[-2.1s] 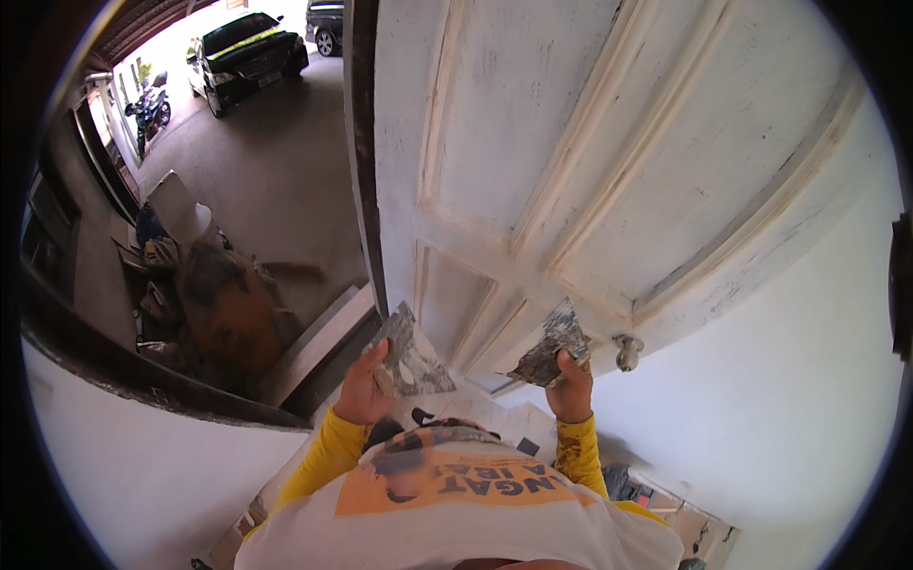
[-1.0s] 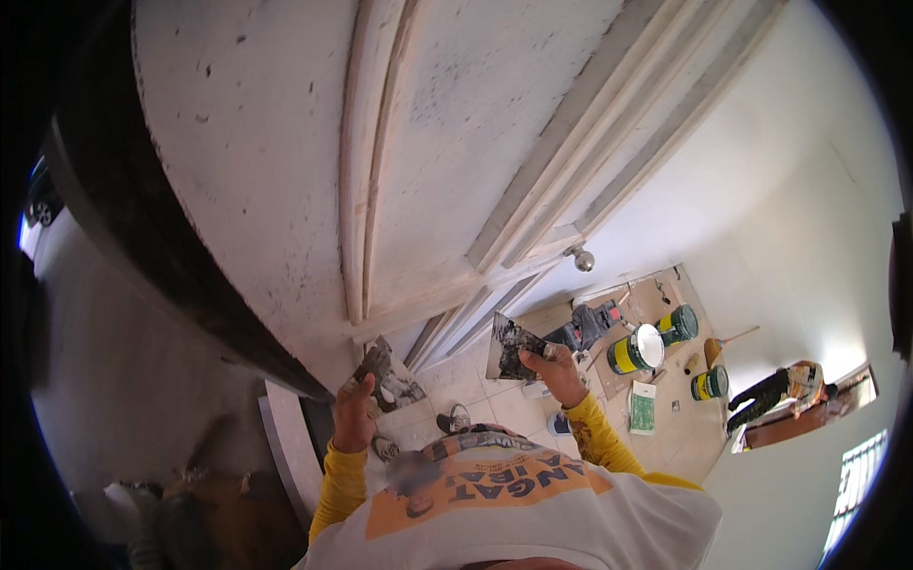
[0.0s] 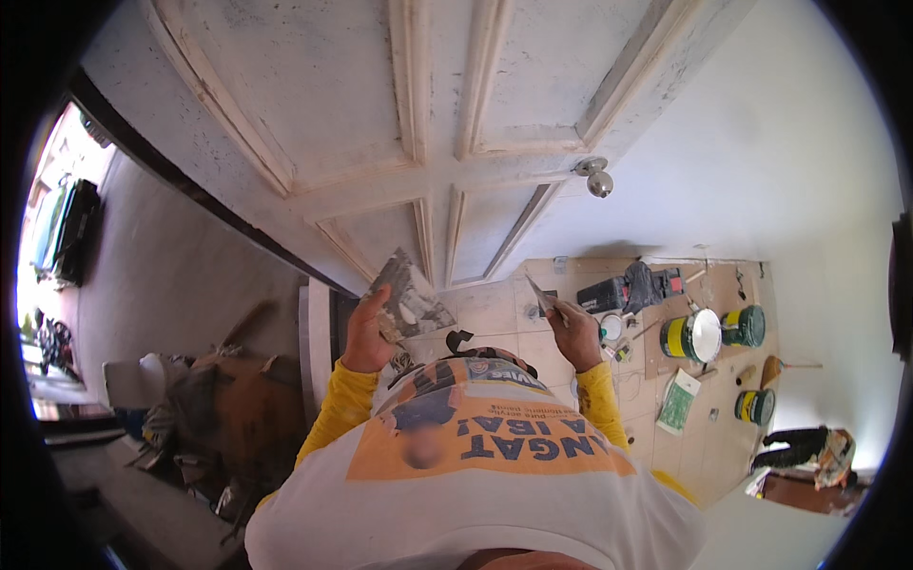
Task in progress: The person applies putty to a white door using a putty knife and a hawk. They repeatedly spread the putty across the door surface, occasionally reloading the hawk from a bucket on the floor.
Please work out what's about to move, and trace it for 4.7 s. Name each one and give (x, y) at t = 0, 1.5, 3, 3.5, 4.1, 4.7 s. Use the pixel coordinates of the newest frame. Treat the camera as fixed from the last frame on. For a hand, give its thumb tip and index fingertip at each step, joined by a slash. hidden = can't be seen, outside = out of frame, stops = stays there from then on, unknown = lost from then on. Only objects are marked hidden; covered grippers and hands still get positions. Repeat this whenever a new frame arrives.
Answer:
wide gray metal putty blade (hawk): (409, 299) (439, 265) (392, 261) (490, 283) (740, 370) (768, 390)
dark metal putty knife: (542, 296) (546, 245) hidden (721, 402) (752, 425) (734, 425)
left hand: (402, 316)/(395, 286) (423, 274)/(423, 230) (373, 288)/(375, 248) (486, 257)/(507, 258) (747, 359)/(751, 352) (773, 382)/(771, 384)
right hand: (551, 313)/(550, 301) (574, 255)/(554, 223) (648, 189)/(629, 174) (723, 413)/(708, 406) (740, 422)/(751, 416) (742, 422)/(740, 415)

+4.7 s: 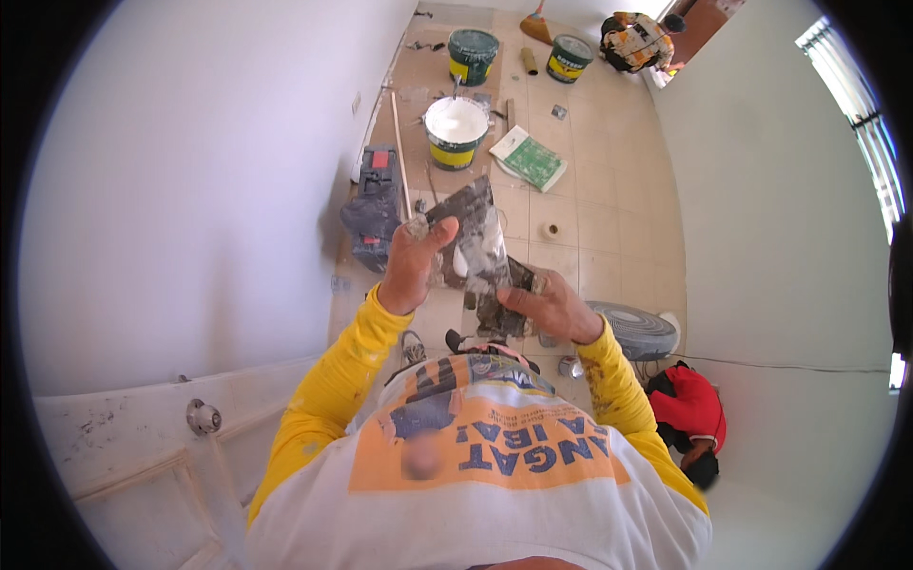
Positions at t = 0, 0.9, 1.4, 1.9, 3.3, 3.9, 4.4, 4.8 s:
wide gray metal putty blade (hawk): (469, 235) (474, 262) (475, 294) (473, 301) (471, 284) (472, 296) stops
dark metal putty knife: (506, 299) (485, 270) (483, 277) (491, 297) (501, 271) (489, 295) (497, 301) (502, 310)
left hand: (455, 228)/(466, 213) (468, 261)/(473, 260) (470, 287)/(472, 287) (470, 295)/(475, 298) (465, 278)/(460, 281) (468, 278)/(465, 291) (465, 282)/(459, 282) (467, 277)/(461, 279)
right hand: (507, 289)/(501, 269) (494, 281)/(485, 271) (490, 279)/(489, 273) (494, 290)/(491, 293) (503, 278)/(506, 275) (494, 292)/(498, 289) (502, 298)/(506, 297) (508, 306)/(511, 305)

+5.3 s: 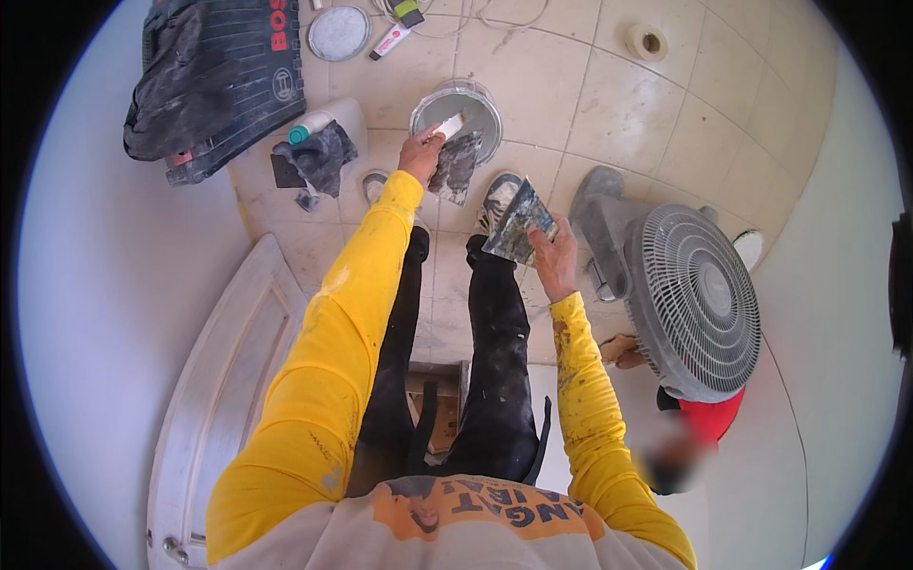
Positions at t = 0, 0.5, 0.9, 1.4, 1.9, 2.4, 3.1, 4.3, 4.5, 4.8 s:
wide gray metal putty blade (hawk): (456, 165) (407, 226) (428, 281) (429, 227) (272, 390) hidden outside outside outside outside
dark metal putty knife: (519, 222) (521, 182) (477, 151) (490, 180) (367, 434) hidden outside outside outside outside
putty-coated stirring stick: (447, 130) (441, 144) (433, 181) (436, 142) hidden hidden hidden hidden hidden hidden
left hand: (443, 133)/(440, 126) (402, 176)/(405, 162) (415, 223)/(412, 201) (424, 183)/(405, 159) (221, 387)/(267, 314) unknown
right hand: (533, 228)/(540, 216) (534, 189)/(534, 175) (479, 168)/(483, 151) (513, 173)/(504, 172) (471, 473)/(373, 508) unknown

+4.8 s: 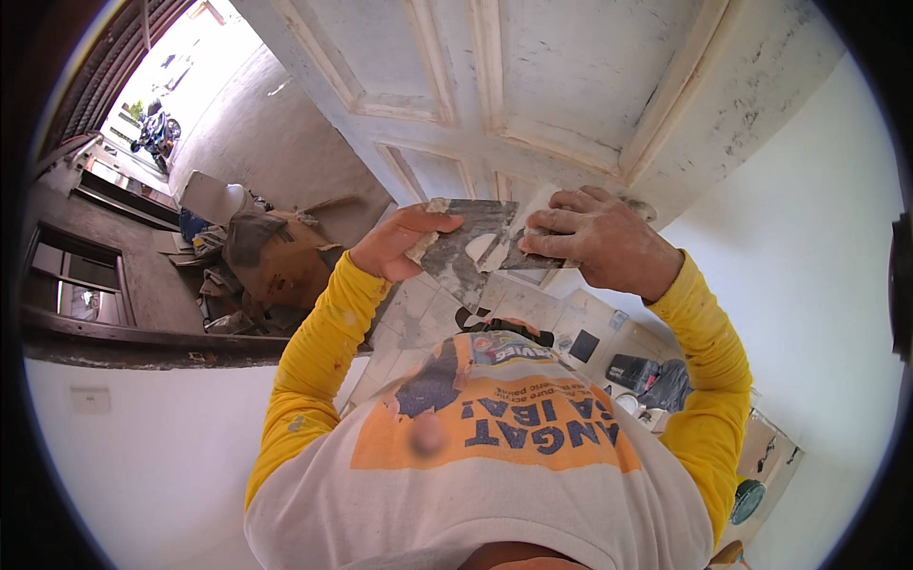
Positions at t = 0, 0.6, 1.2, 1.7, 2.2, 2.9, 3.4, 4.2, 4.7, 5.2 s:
wide gray metal putty blade (hawk): (464, 247) (380, 241) (341, 269) (353, 268) (350, 279) (347, 292) (375, 263) (376, 272) (362, 207) (305, 144)
dark metal putty knife: (528, 234) outside hidden hidden hidden hidden hidden hidden hidden (403, 49)
left hand: (432, 267)/(457, 227) (375, 281)/(366, 239) (333, 280)/(338, 249) (337, 261)/(350, 242) unknown
right hand: (567, 247)/(531, 245) outside unknown

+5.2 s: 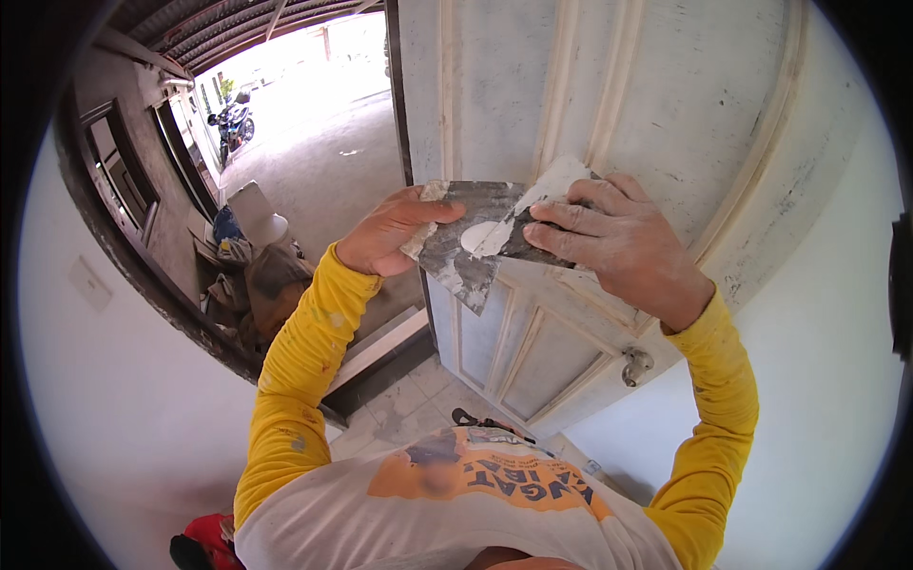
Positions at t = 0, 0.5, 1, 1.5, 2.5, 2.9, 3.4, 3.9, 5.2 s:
wide gray metal putty blade (hawk): (464, 237) (391, 204) (378, 296) (375, 310) (383, 316) (390, 319) (391, 323) (395, 324) (409, 330)
dark metal putty knife: (545, 217) (630, 131) outside outside outside (687, 11) (679, 27) (669, 15) (636, 34)
left hand: (456, 245)/(481, 194) (372, 234)/(380, 177) (371, 298)/(375, 275) (367, 343)/(363, 301) (370, 306)/(381, 297) (374, 309)/(387, 301) (378, 333)/(383, 306) (378, 321)/(392, 307) (396, 335)/(409, 317)
right hand: (577, 242)/(544, 231) (644, 139)/(631, 123) outside outside outside outside (674, 13)/(665, 13) outside (627, 52)/(626, 41)

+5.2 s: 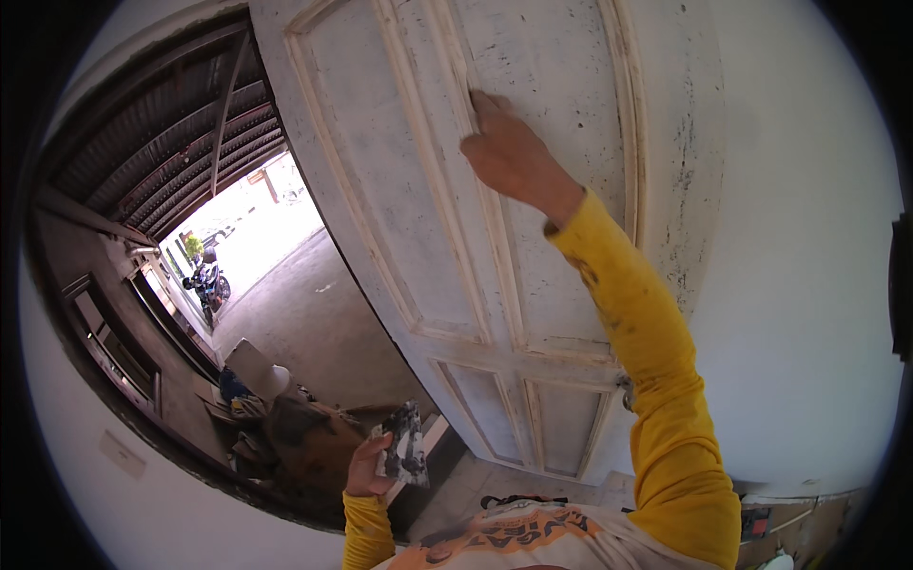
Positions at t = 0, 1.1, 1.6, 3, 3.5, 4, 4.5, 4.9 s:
wide gray metal putty blade (hawk): (404, 443) (412, 440) (415, 445) (424, 354) (355, 256) (364, 389) (369, 425) (391, 428)
dark metal putty knife: (479, 108) (504, 128) (488, 151) (482, 330) (505, 294) (517, 189) (530, 200) (533, 171)
left hand: (394, 451)/(400, 433) (405, 466)/(403, 430) (400, 445)/(411, 433) (420, 367)/(424, 325) (339, 268)/(345, 225) (343, 389)/(342, 370) (347, 414)/(356, 404) (373, 427)/(376, 411)
right hand: (477, 132)/(476, 119) (502, 124)/(507, 130) (490, 138)/(494, 129) (519, 330)/(480, 332) (527, 305)/(503, 285) (519, 191)/(519, 163) (528, 211)/(527, 183) (533, 167)/(530, 145)

